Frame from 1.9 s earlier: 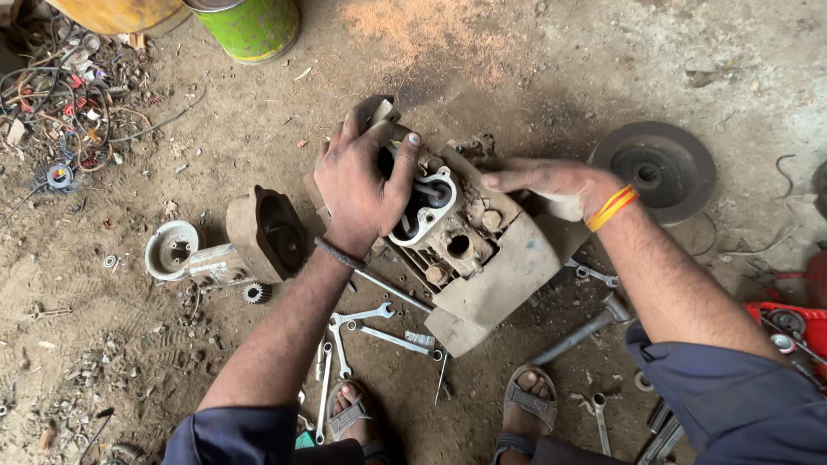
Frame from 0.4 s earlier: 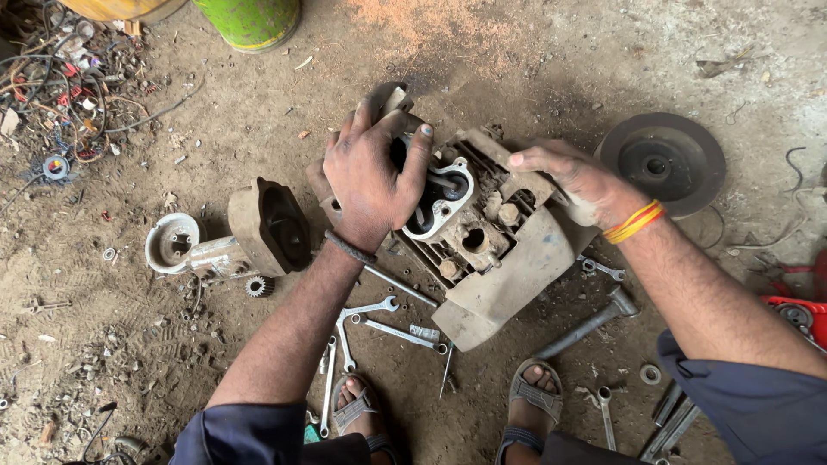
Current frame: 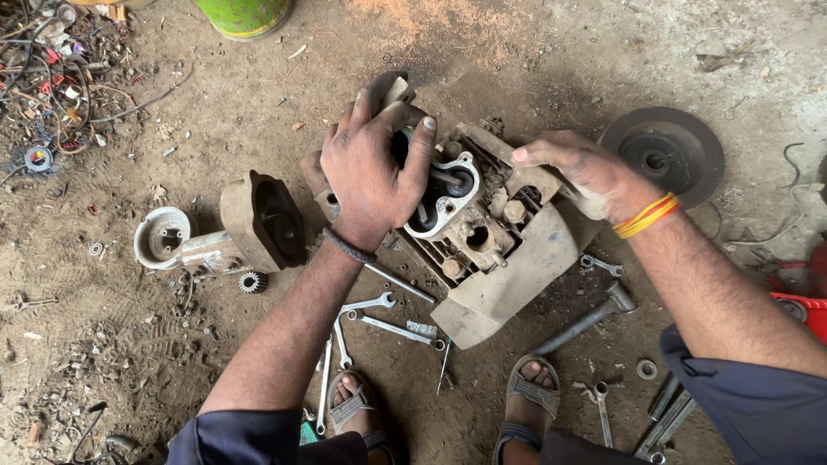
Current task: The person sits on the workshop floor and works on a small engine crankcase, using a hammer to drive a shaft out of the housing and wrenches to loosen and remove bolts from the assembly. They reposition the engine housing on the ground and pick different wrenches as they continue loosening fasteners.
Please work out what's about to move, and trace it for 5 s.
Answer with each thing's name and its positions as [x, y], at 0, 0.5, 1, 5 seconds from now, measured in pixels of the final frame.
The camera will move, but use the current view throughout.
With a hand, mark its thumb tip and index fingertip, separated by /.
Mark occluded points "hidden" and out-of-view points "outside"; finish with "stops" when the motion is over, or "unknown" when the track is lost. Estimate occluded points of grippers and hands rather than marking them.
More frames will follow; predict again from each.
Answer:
rusty sheet-metal cover plate: [509, 158] [527, 144] [540, 137] [609, 380]
right hand: [527, 161]/[516, 164] [539, 149]/[527, 166] [581, 118]/[560, 138] [614, 386]/[596, 334]

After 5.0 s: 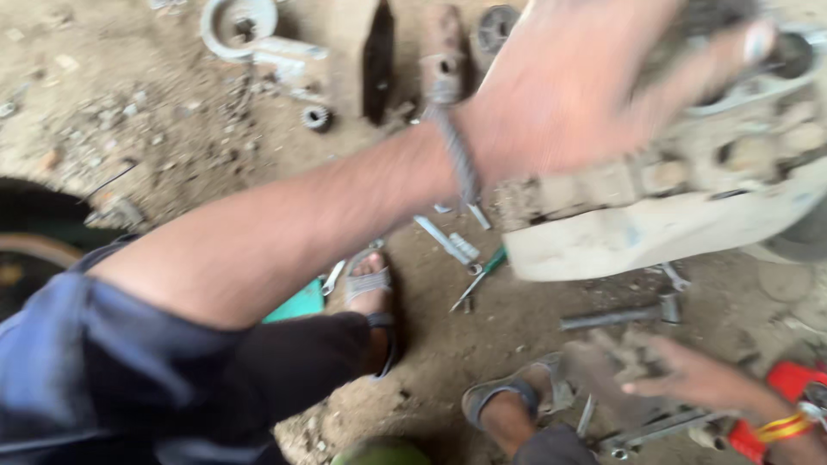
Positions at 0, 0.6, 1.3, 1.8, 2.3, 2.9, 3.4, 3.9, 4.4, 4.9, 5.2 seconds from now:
rusty sheet-metal cover plate: [610, 375] [458, 168] [253, 189] stops
long double-ended ring spanner: [442, 240] [442, 240] [442, 240] [442, 240] [420, 252] [412, 260] [438, 142] outside [540, 32] outside outside
right hand: [627, 382]/[627, 331] [355, 260]/[349, 209] [728, 128]/[816, 49] [802, 149]/outside [805, 147]/outside outside [777, 143]/outside [736, 136]/[797, 68] [733, 140]/[781, 79] [750, 144]/[801, 88] [755, 150]/[812, 97]

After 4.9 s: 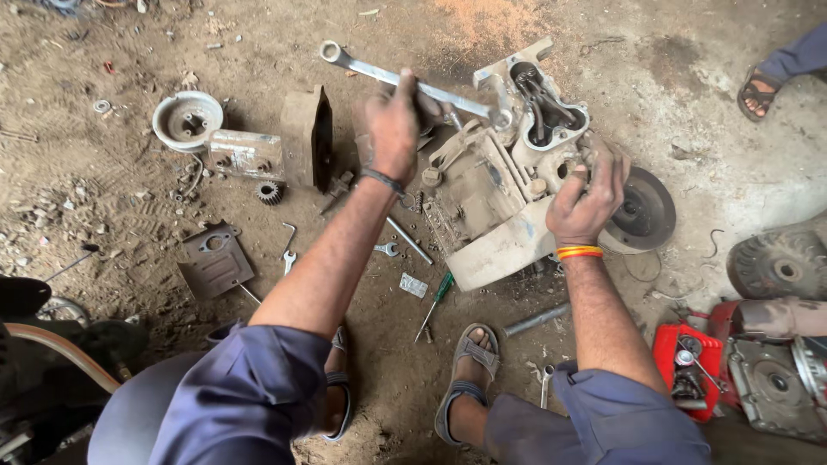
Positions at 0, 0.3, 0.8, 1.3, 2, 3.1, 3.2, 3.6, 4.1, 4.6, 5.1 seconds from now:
long double-ended ring spanner: [415, 85] [436, 85] [439, 91] [428, 96] [430, 96] [408, 105] [410, 106] [410, 112] [403, 161] [407, 173] [428, 101]
left hand: [409, 72]/[425, 92] [436, 71]/[441, 87] [444, 89]/[446, 103] [324, 19]/[342, 57] [344, 31]/[357, 61] [299, 28]/[323, 65] [299, 33]/[324, 67] [304, 45]/[326, 72] [316, 134]/[342, 145] [444, 157]/[435, 156] [450, 93]/[417, 109]
right hand: [578, 167]/[592, 135] [582, 170]/[599, 140] [586, 168]/[602, 137] [588, 168]/[602, 135] [587, 167]/[598, 132] [568, 159]/[573, 120] [569, 159]/[575, 122] [567, 156]/[574, 121] [563, 151]/[574, 110] [553, 157]/[562, 121] [550, 158]/[559, 118]

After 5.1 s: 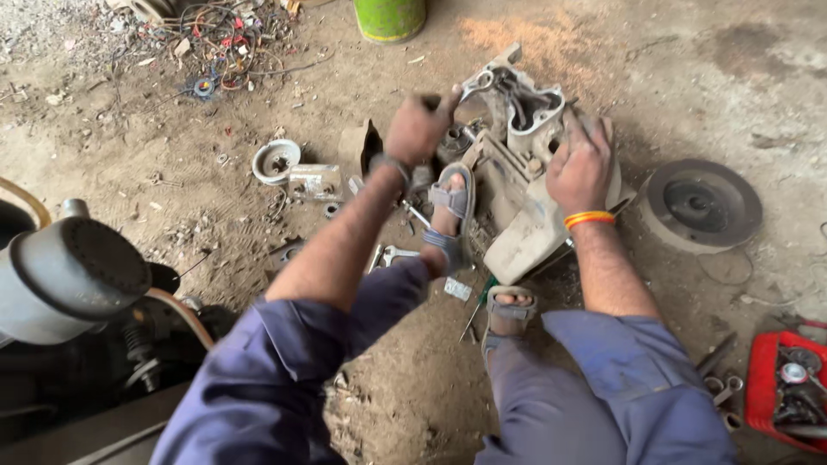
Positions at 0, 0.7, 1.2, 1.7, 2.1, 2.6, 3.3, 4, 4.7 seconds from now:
long double-ended ring spanner: [439, 110] [438, 111] [430, 113] [517, 187] [535, 202] [426, 117] [418, 137] [395, 123] [402, 135]
left hand: [461, 102]/[439, 122] [482, 118]/[448, 116] [439, 120]/[405, 113] [536, 247]/[533, 243] [516, 161]/[525, 160] [480, 106]/[468, 125] [493, 122]/[471, 125] [397, 111]/[401, 148] [486, 147]/[458, 148]
right hand: [564, 147]/[568, 110] [574, 148]/[575, 116] [562, 144]/[566, 113] [560, 147]/[564, 114] [563, 149]/[567, 120] [572, 149]/[573, 119] [579, 149]/[587, 127] [588, 166]/[601, 146] [582, 198]/[583, 176]

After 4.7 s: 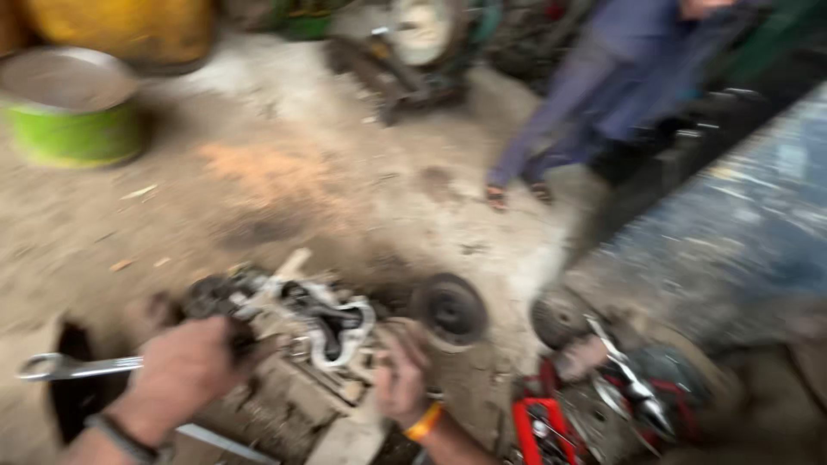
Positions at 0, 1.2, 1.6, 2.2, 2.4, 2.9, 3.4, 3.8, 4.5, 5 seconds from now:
long double-ended ring spanner: [142, 363] [185, 338] [332, 415] [258, 341] [188, 354] [353, 407] [179, 385] [188, 328] [335, 418] [183, 369]
left hand: [279, 348]/[239, 350] [296, 326]/[248, 328] [322, 374]/[316, 373] [294, 341]/[289, 339] [278, 326]/[261, 320] [326, 380]/[333, 390] [266, 325]/[256, 331] [270, 324]/[251, 330] [313, 371]/[311, 378] [268, 333]/[253, 337]
right hand: [387, 365]/[382, 341] [384, 341]/[381, 314] [384, 340]/[381, 311] [386, 339]/[383, 312] [380, 338]/[384, 312] [379, 345]/[372, 314] [381, 344]/[374, 318] stops

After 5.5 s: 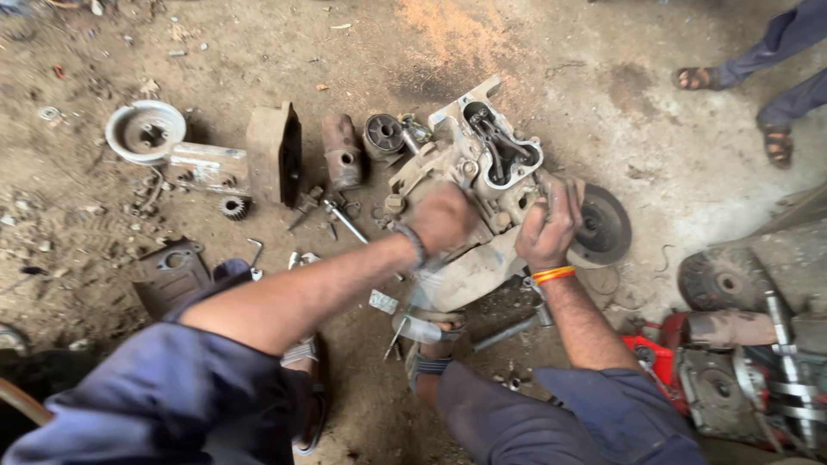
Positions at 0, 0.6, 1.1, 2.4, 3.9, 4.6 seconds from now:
long double-ended ring spanner: [437, 265] [372, 158] [407, 215] [382, 141] [498, 259] [345, 136]
left hand: [460, 210]/[456, 212] [432, 160]/[414, 178] [452, 186]/[441, 200] [435, 149]/[420, 150] [485, 205]/[484, 216] [418, 164]/[412, 161]
right hand: [539, 203]/[540, 174] [538, 201]/[539, 174] [538, 201]/[539, 171] [536, 202]/[539, 176] [532, 201]/[535, 176] [517, 204]/[522, 174]

